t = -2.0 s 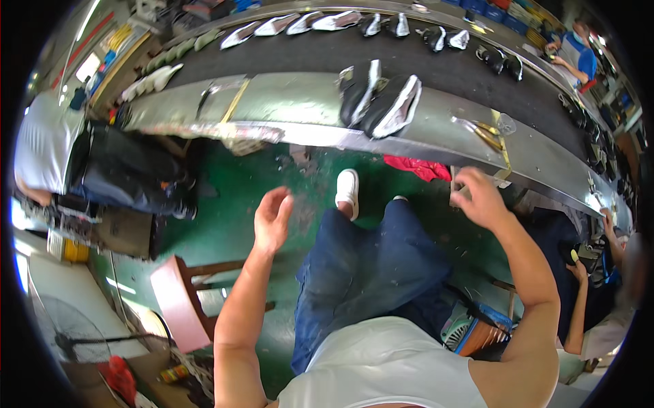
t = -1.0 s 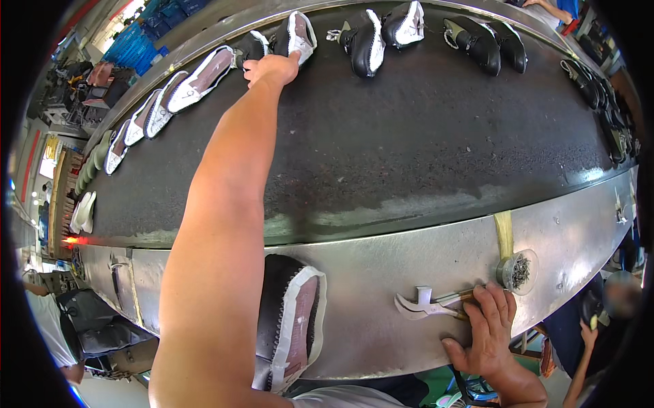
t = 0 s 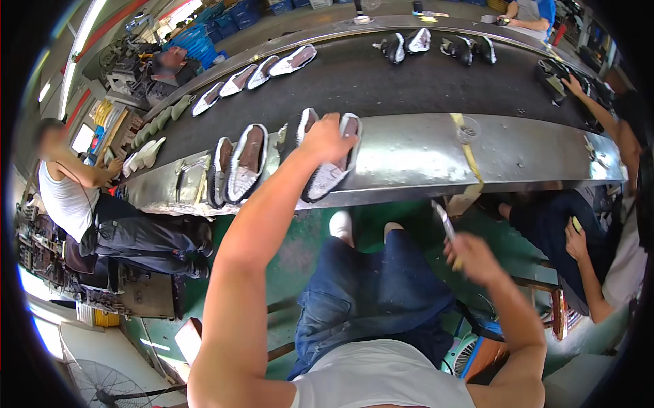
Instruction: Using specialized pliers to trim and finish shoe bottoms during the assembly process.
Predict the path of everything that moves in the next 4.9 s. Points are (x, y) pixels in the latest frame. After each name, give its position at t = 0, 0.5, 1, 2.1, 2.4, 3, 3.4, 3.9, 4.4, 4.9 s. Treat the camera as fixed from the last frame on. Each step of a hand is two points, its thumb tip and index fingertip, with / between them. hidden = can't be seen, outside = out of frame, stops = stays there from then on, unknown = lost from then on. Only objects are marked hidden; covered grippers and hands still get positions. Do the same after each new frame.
metal lasting pliers: (447, 226) (442, 277) (397, 270) (371, 309) (360, 288) (390, 318) (340, 300) (325, 286) (388, 274) (406, 298)
black loafer on a last: (333, 158) (372, 251) (380, 305) (359, 307) (355, 304) (336, 296) (338, 319) (337, 312) (369, 290) (382, 303)
left hand: (356, 138)/(333, 117) (402, 236)/(405, 203) (396, 279)/(399, 273) (343, 291)/(341, 269) (335, 281)/(334, 265) (336, 310)/(312, 278) (345, 343)/(318, 312) (344, 329)/(309, 300) (352, 290)/(350, 280) (375, 335)/(364, 297)
right hand: (452, 244)/(449, 251) (431, 298)/(435, 288) (406, 280)/(410, 269) (371, 319)/(368, 317) (368, 300)/(372, 293) (396, 338)/(390, 325) (339, 322)/(334, 298) (326, 306)/(323, 288) (373, 299)/(385, 290) (408, 315)/(411, 311)

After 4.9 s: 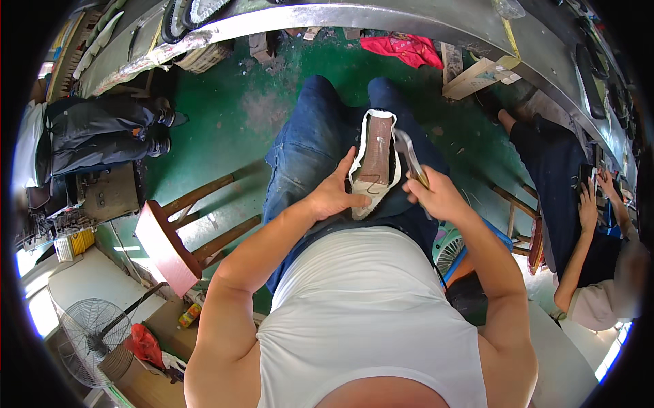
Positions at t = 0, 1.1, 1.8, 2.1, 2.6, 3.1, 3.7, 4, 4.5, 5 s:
metal lasting pliers: (411, 159) (385, 158) (380, 140) (385, 169) (431, 182) (395, 176) (380, 170) (387, 166) (407, 157) (378, 139)
black loafer on a last: (374, 163) (372, 156) (374, 157) (375, 162) (358, 123) (368, 161) (366, 155) (369, 156) (370, 157) (370, 161)
left hand: (367, 202)/(354, 151) (357, 167)/(350, 146) (367, 181)/(357, 150) (365, 192)/(343, 159) (371, 133)/(341, 80) (351, 162)/(352, 154) (361, 154)/(348, 133) (365, 159)/(350, 128) (368, 159)/(371, 132) (367, 164)/(346, 134)
right hand: (410, 182)/(411, 178) (404, 175)/(407, 163) (390, 155)/(403, 157) (393, 184)/(405, 184) (422, 204)/(419, 195) (408, 199)/(405, 174) (386, 188)/(389, 181) (385, 185)/(381, 186) (412, 169)/(406, 180) (389, 156)/(395, 161)

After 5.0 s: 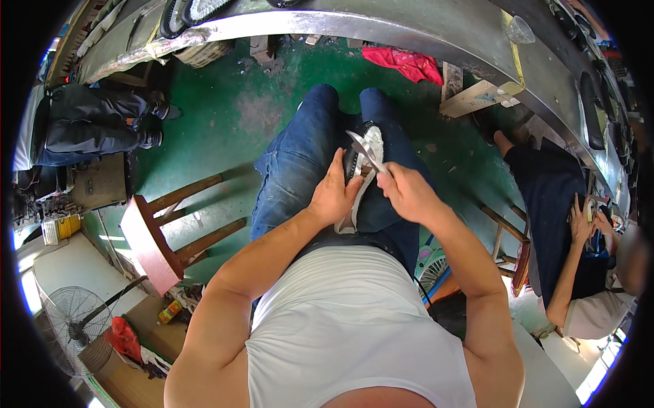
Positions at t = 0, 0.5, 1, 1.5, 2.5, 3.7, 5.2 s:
metal lasting pliers: (370, 156) (375, 186) (551, 77) (542, 66) (540, 93) (364, 173) (392, 138)
black loafer on a last: (360, 177) (362, 169) (361, 138) outside outside outside hidden
black loafer on a last: outside outside outside (301, 19) (328, 81) (337, 172) (357, 190)
left hand: (356, 180)/(338, 147) (352, 207)/(337, 159) (369, 117)/(369, 102) outside (310, 119)/(290, 57) (330, 138)/(334, 115) (361, 217)/(357, 152)
right hand: (379, 175)/(385, 179) (381, 199)/(394, 200) (547, 92)/(557, 88) (543, 78)/(554, 81) (535, 106)/(547, 103) (360, 194)/(353, 188) (378, 168)/(378, 158)

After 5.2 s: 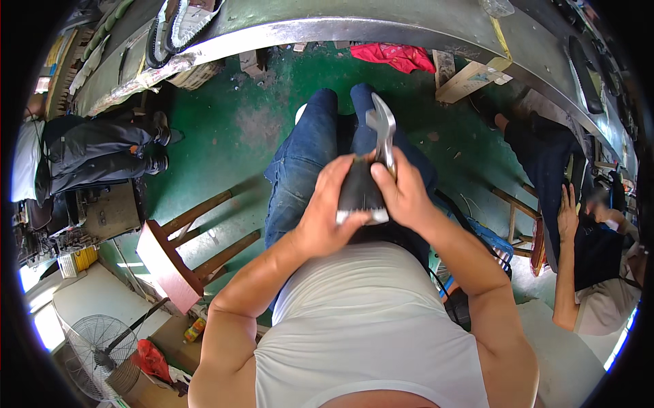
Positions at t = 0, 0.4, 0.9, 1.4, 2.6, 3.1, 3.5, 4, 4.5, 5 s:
metal lasting pliers: (384, 135) (391, 152) (406, 179) (368, 187) (372, 149) (366, 194) (419, 173) (401, 190) (378, 168) (375, 176)
black loafer on a last: (362, 191) (361, 168) (365, 166) (364, 162) (359, 163) (365, 160) (347, 142) (358, 170) stops
left hand: (365, 217)/(350, 154) (346, 161)/(343, 146) (355, 203)/(340, 156) (331, 155)/(341, 157) (341, 182)/(329, 165) (351, 202)/(337, 158) (343, 150)/(317, 111) (350, 172)/(342, 152) (343, 155)/(344, 155) (350, 149)/(351, 138)
right hand: (374, 167)/(373, 156) (363, 175)/(376, 166) (413, 205)/(414, 187) (389, 206)/(392, 196) (381, 169)/(390, 173) (376, 209)/(387, 200) (414, 191)/(411, 189) (409, 212)/(406, 194) (394, 186)/(402, 180) (382, 195)/(386, 188)

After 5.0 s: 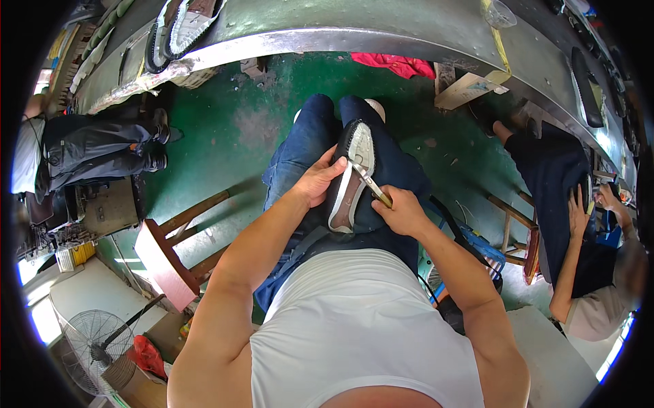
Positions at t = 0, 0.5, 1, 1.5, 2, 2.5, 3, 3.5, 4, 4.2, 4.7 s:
metal lasting pliers: (370, 184) (385, 187) (379, 148) (372, 197) (385, 208) (385, 218) (402, 141) (529, 61) (522, 48) (529, 58) (531, 51)
black loafer on a last: (350, 176) (355, 180) (356, 182) (353, 177) (360, 180) (361, 178) (357, 179) (317, 107) outside outside outside
black loafer on a last: (192, 26) (192, 26) (192, 26) (192, 26) (192, 26) (192, 26) (192, 26) (192, 26) (192, 26) (192, 26) (207, 19)
left hand: (346, 157)/(348, 145) (365, 162)/(357, 151) (369, 167)/(350, 156) (365, 158)/(356, 155) (365, 186)/(347, 149) (354, 209)/(334, 168) (353, 219)/(331, 165) (286, 150)/(301, 98) outside outside outside
right hand: (376, 203)/(380, 196) (387, 201)/(381, 209) (386, 164)/(394, 174) (394, 212)/(390, 191) (404, 222)/(407, 215) (403, 230)/(412, 227) (391, 163)/(393, 177) (524, 78)/(533, 75) (525, 61)/(539, 62) stops

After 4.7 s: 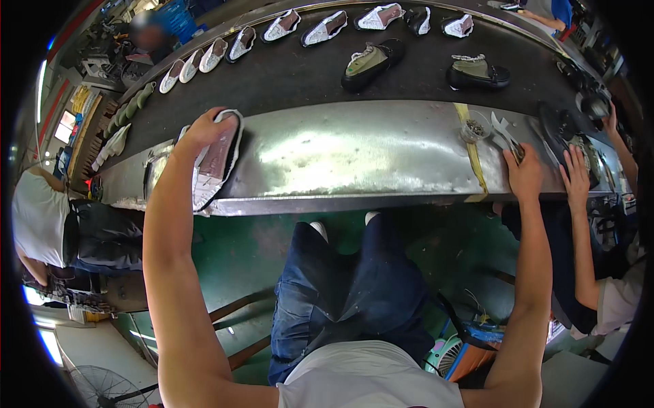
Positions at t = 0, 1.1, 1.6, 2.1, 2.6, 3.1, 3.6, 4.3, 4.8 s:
metal lasting pliers: (508, 138) (367, 289) (366, 295) (411, 310) (367, 304) (366, 295) (359, 305) (349, 266) (384, 301)
black loafer on a last: (216, 159) (347, 302) (346, 304) (342, 321) (348, 304) (351, 322) (349, 329) (349, 291) (359, 303)
left hand: (233, 123)/(224, 111) (335, 279)/(334, 258) (340, 283)/(335, 261) (351, 349)/(326, 331) (346, 326)/(327, 285) (352, 345)/(327, 311) (352, 354)/(323, 316) (349, 316)/(325, 276) (339, 311)/(347, 306)
right hand: (508, 150)/(521, 144) (368, 305)/(372, 302) (384, 313)/(387, 301) (398, 328)/(400, 315) (356, 329)/(364, 303) (355, 321)/(359, 308) (350, 325)/(351, 315) (339, 311)/(355, 273) (371, 322)/(370, 313)

